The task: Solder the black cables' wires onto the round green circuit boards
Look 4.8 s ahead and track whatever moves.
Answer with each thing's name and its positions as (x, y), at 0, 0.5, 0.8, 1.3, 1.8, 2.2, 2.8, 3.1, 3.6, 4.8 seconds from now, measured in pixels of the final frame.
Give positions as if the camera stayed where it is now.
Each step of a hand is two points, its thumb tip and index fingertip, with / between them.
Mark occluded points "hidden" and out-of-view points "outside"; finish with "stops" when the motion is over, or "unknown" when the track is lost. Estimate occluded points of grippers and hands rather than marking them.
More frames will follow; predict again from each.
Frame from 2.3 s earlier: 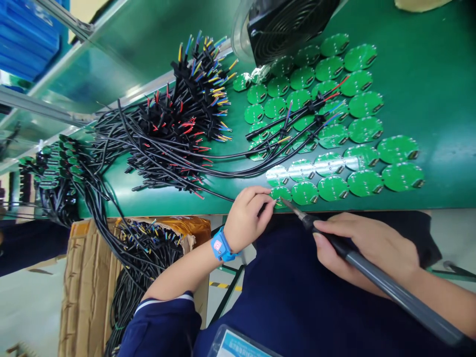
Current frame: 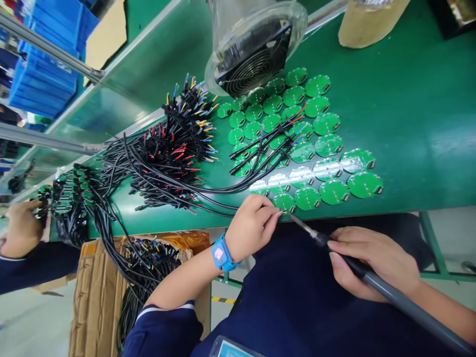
soldering iron: (364, 274) (348, 279) (369, 277) (355, 275) (375, 273) (359, 266) (359, 250) (350, 266) (330, 265) (335, 258)
left hand: (279, 217)/(280, 213) (279, 217)/(276, 213) (279, 218)/(276, 214) (280, 217)/(280, 213) (276, 220)/(280, 211) (276, 219)/(280, 212) (270, 210)/(273, 208) (275, 211)/(273, 210) (275, 209)/(272, 209) (275, 206)/(274, 208)
right hand: (333, 250)/(331, 247) (321, 256)/(321, 250) (336, 254)/(332, 250) (324, 251)/(320, 245) (341, 248)/(335, 243) (330, 249)/(329, 245) (344, 241)/(341, 241) (326, 247)/(324, 241) (309, 246)/(307, 239) (311, 238)/(311, 231)

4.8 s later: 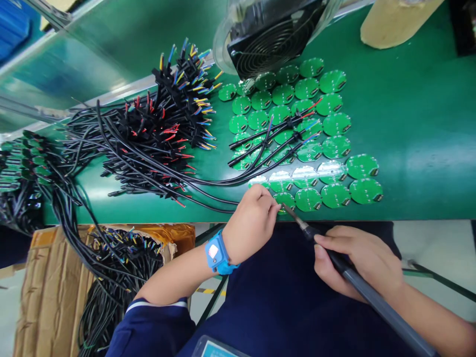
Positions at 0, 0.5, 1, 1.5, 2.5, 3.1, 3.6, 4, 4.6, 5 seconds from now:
soldering iron: (347, 272) (396, 267) (420, 268) (432, 288) (394, 282) (375, 281) (383, 271) (409, 276) (443, 269) (464, 285)
left hand: (278, 207)/(276, 209) (279, 206)/(272, 210) (270, 131)/(263, 128) (308, 193)/(310, 187) (303, 212)/(294, 211) (304, 208)/(293, 211) (304, 205)/(295, 207) (303, 202)/(294, 206) (306, 159)/(307, 152) (325, 194)/(328, 195)
right hand: (317, 246)/(320, 239) (364, 248)/(366, 238) (386, 247)/(396, 240) (393, 260)/(396, 253) (361, 256)/(358, 252) (347, 254)/(348, 249) (349, 243)/(345, 238) (368, 247)/(365, 238) (419, 246)/(428, 239) (429, 255)/(436, 249)

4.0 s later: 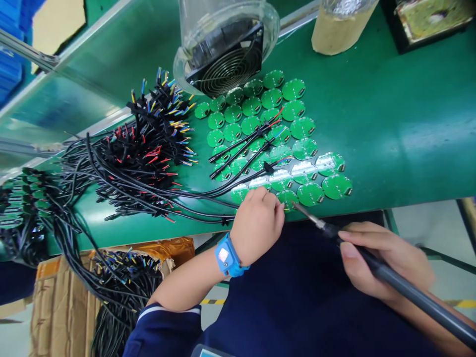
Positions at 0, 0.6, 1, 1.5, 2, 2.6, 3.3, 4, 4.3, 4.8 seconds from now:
soldering iron: (376, 266) (406, 256) (423, 269) (404, 272) (395, 270) (390, 266) (400, 268) (388, 253) (403, 253) (427, 253)
left hand: (281, 205)/(275, 209) (276, 165)/(275, 158) (294, 196)/(298, 197) (306, 206)/(296, 206) (306, 204)/(297, 204) (306, 203)/(296, 204) (308, 199)/(296, 202) (303, 196)/(298, 202) (304, 196)/(295, 202) (285, 139)/(279, 140)
right hand: (340, 242)/(337, 233) (385, 235)/(389, 228) (393, 244)/(396, 237) (370, 244)/(376, 241) (359, 244)/(367, 240) (357, 241)/(356, 236) (362, 238)/(362, 233) (361, 232)/(360, 228) unknown

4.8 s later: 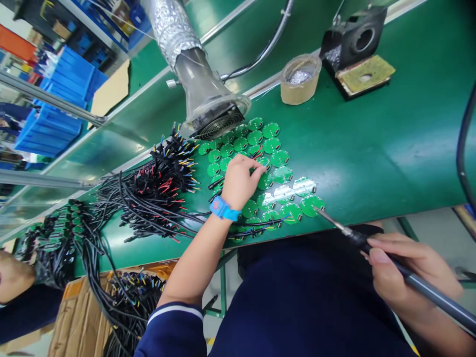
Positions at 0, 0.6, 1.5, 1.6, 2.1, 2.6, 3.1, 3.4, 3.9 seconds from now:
soldering iron: (394, 268) (404, 279) (386, 278) (386, 279) (399, 279) (383, 274) (396, 261) (394, 260) (387, 259)
long black cable with yellow and blue wires: (197, 214) (211, 210) stops
left hand: (265, 170)/(261, 170) (310, 215)/(304, 216) (310, 213)/(304, 217) (310, 213)/(304, 217) (310, 213)/(304, 216) (309, 211)/(303, 215) stops
right hand: (367, 252)/(372, 244) (368, 255)/(375, 249) (357, 254)/(358, 251) (356, 253)/(357, 251) (363, 252)/(362, 247) (352, 247)/(351, 246) (362, 241)/(366, 233) (358, 242)/(363, 232) (356, 240)/(360, 235)

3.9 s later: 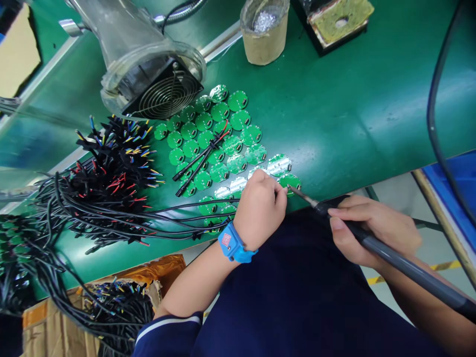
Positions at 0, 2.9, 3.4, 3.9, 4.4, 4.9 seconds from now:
soldering iron: (363, 236) hidden hidden (322, 201) (319, 220) (328, 222)
bunch of short black cables with red wires: hidden (93, 201) (101, 189) (67, 196) (198, 165) (198, 169)
left hand: (285, 191)/(281, 197) (82, 208)/(77, 199) (101, 197)/(95, 183) (53, 205)/(40, 200) (194, 185)/(173, 149) (179, 201)/(182, 198)

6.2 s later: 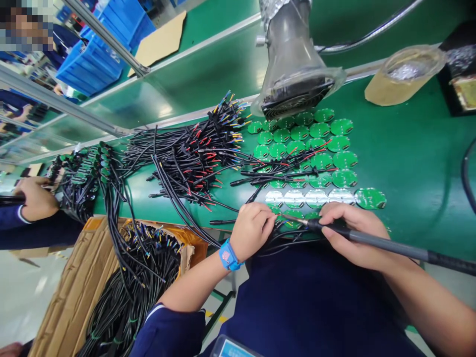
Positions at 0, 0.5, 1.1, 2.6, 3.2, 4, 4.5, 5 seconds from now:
soldering iron: (361, 237) (356, 233) (354, 228) (416, 239) (395, 234) (398, 226) (390, 224) (417, 228)
short black cable with red wire: hidden hidden (284, 178) (285, 176) (262, 200) (260, 202) (264, 202) (264, 204)
left hand: (276, 220)/(273, 218) (277, 219)/(273, 218) (277, 219)/(274, 218) (303, 181)/(297, 178) (299, 216)/(295, 216) (298, 217)/(295, 217) (300, 222)/(296, 219) (302, 219)/(294, 220)
right hand: (325, 227)/(325, 223) (323, 225)/(324, 220) (324, 221)/(325, 216) (375, 225)/(388, 216) (351, 224)/(354, 223) (362, 219)/(365, 220) (350, 218)/(351, 218) (373, 219)/(375, 218)

